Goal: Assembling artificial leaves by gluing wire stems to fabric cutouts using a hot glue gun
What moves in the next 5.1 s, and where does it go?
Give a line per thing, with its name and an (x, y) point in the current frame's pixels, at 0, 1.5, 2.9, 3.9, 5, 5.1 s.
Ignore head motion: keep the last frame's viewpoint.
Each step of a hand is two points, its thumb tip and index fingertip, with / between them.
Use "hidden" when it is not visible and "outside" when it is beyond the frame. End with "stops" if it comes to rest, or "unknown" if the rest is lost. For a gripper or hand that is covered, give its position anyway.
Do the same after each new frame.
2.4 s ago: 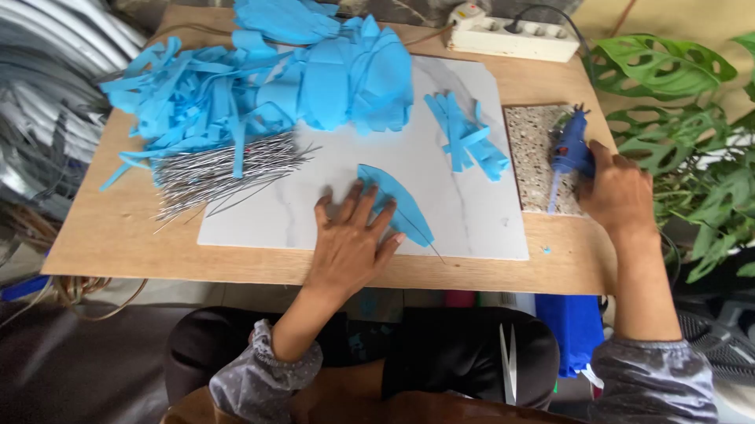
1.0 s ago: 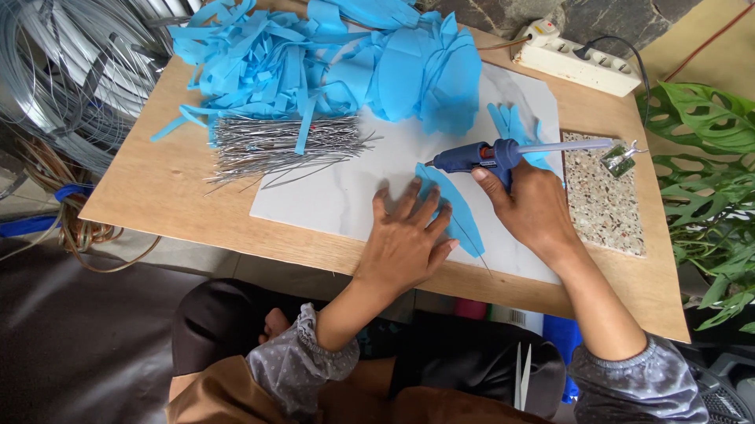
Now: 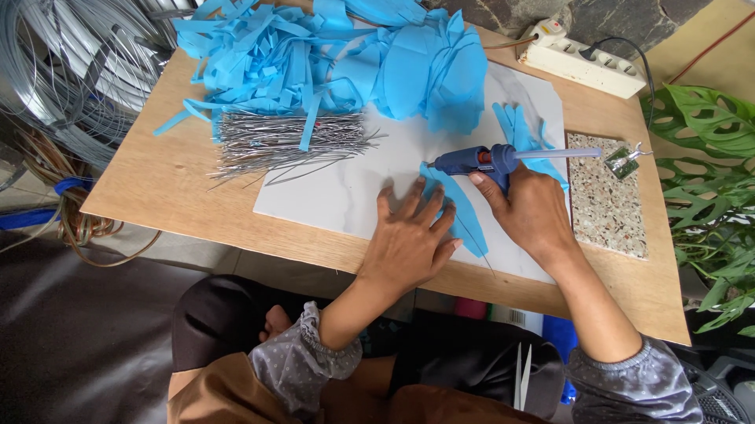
blue hot glue gun: (488, 163) (502, 182) (512, 193) (526, 207) (520, 211) (522, 213)
left hand: (457, 236)/(451, 206) (458, 236)/(450, 205) (457, 237)/(452, 207) (466, 249)/(454, 214) stops
right hand: (474, 176)/(505, 190) (484, 194)/(515, 205) (494, 209)/(530, 223) (511, 221)/(541, 241) (507, 227)/(540, 244) (505, 229)/(539, 250)

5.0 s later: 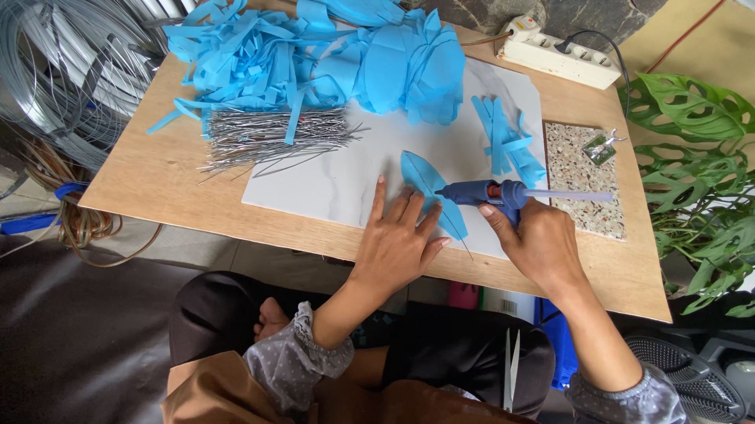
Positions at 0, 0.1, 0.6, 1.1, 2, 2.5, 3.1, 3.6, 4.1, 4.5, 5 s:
blue hot glue gun: (495, 196) (497, 197) (628, 179) (615, 154) (608, 162) stops
narrow blue fabric strip: hidden hidden hidden hidden hidden (502, 153) (440, 221) (429, 165) (412, 171) stops
left hand: (448, 237)/(437, 205) (448, 236)/(437, 205) (448, 240)/(432, 204) (452, 241)/(441, 206) (452, 242)/(437, 210) (438, 220)/(442, 201) (436, 211)/(438, 221) (366, 164)/(375, 161) (383, 191)/(392, 177) (384, 193)/(392, 183) (389, 199)/(396, 183)
right hand: (485, 213)/(520, 229) (484, 215)/(518, 234) (632, 202)/(646, 177) (614, 179)/(629, 148) (504, 139)/(501, 131) (516, 161)/(508, 146) (436, 241)/(437, 208) (452, 167)/(439, 171) (427, 164)/(424, 172) (426, 166)/(422, 177) (430, 173)/(425, 179)

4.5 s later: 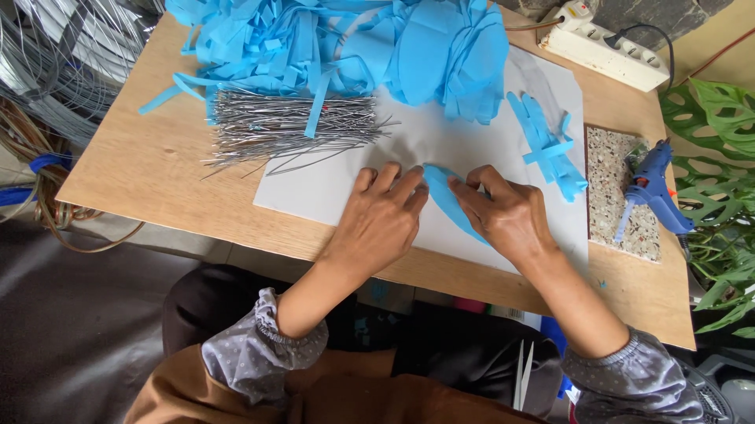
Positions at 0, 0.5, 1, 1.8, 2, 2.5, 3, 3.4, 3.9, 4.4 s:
narrow blue fabric strip: (445, 179) (447, 175) (453, 177) (460, 186) (461, 189) (457, 189) (460, 187) (459, 185) (468, 192) (476, 206)
left hand: (413, 205)/(422, 193) (416, 211)/(425, 192) (422, 201)/(434, 182) (427, 203)/(431, 187) (426, 206)/(441, 186) (412, 185)/(436, 162) (431, 205)/(447, 174) (435, 213)/(448, 184) (431, 205)/(453, 183) (457, 211)/(459, 201)
right hand: (463, 179)/(458, 190) (465, 184)/(458, 190) (478, 188)/(463, 194) (499, 207)/(470, 205) (497, 213)/(470, 212) (491, 217)/(463, 208) (485, 219)/(458, 206) (484, 221)/(460, 211) (486, 212)/(474, 208) (491, 218)/(487, 213)

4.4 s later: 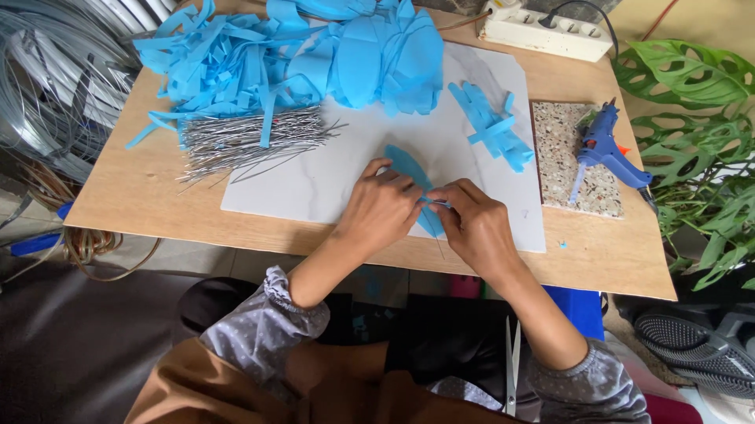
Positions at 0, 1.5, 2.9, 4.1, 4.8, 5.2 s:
blue hot glue gun: (602, 146) (602, 146) (602, 146) (704, 154) (486, 192) (483, 193)
narrow blue fabric strip: (426, 196) (428, 189) (428, 185) (415, 164) (415, 168) (416, 170)
left hand: (416, 204)/(416, 194) (413, 194)/(416, 188) (413, 191)/(415, 190) (412, 173)/(405, 177) (408, 177)/(414, 169) (407, 177)/(412, 173)
right hand: (434, 203)/(429, 198) (435, 243)/(436, 252) (444, 253)/(440, 256) (673, 164)/(681, 174) (474, 207)/(501, 222) (468, 209)/(503, 227)

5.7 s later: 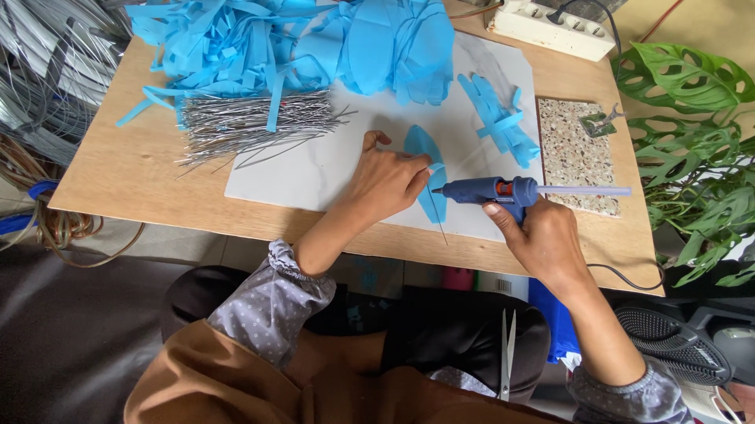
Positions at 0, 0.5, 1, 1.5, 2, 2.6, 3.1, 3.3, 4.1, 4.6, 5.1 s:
blue hot glue gun: (500, 192) (500, 194) (503, 205) (508, 217) (508, 221) (508, 224) (510, 224) (511, 228) (633, 128) (645, 121) (602, 144)
right hand: (489, 213)/(524, 225) (489, 215)/(524, 227) (492, 226)/(529, 241) (498, 237)/(535, 252) (497, 240)/(534, 255) (499, 245)/(535, 258) (498, 248)/(529, 251) (500, 249)/(529, 252) (632, 148)/(649, 124) (624, 135)/(647, 137) (598, 168)/(616, 138)

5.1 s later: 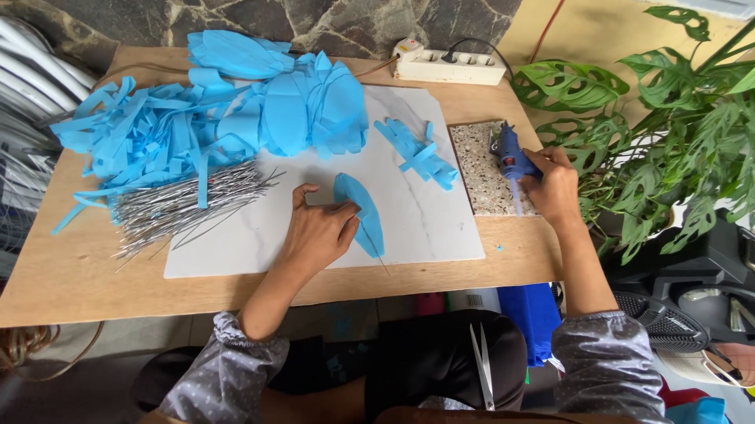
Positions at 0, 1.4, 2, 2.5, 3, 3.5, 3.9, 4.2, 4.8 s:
blue fabric leaf with wire stem: (361, 216) (361, 216) (361, 216) (352, 215) (359, 239) (405, 303) (393, 311) (388, 324) (389, 325)
left hand: (352, 216)/(355, 213) (338, 232)/(355, 223) (349, 243)/(363, 235) (352, 257)/(361, 246) (372, 261)/(369, 266) (399, 285)/(399, 272) (396, 289)/(395, 281) (397, 307)/(395, 301) (403, 322)/(403, 319)
right hand: (520, 179)/(526, 151) (377, 243)/(375, 254) (382, 250)/(373, 258) (393, 251)/(370, 255) (425, 263)/(421, 232) (401, 318)/(402, 329) (398, 325)/(391, 316) (437, 286)/(422, 285) (423, 312)/(422, 319)

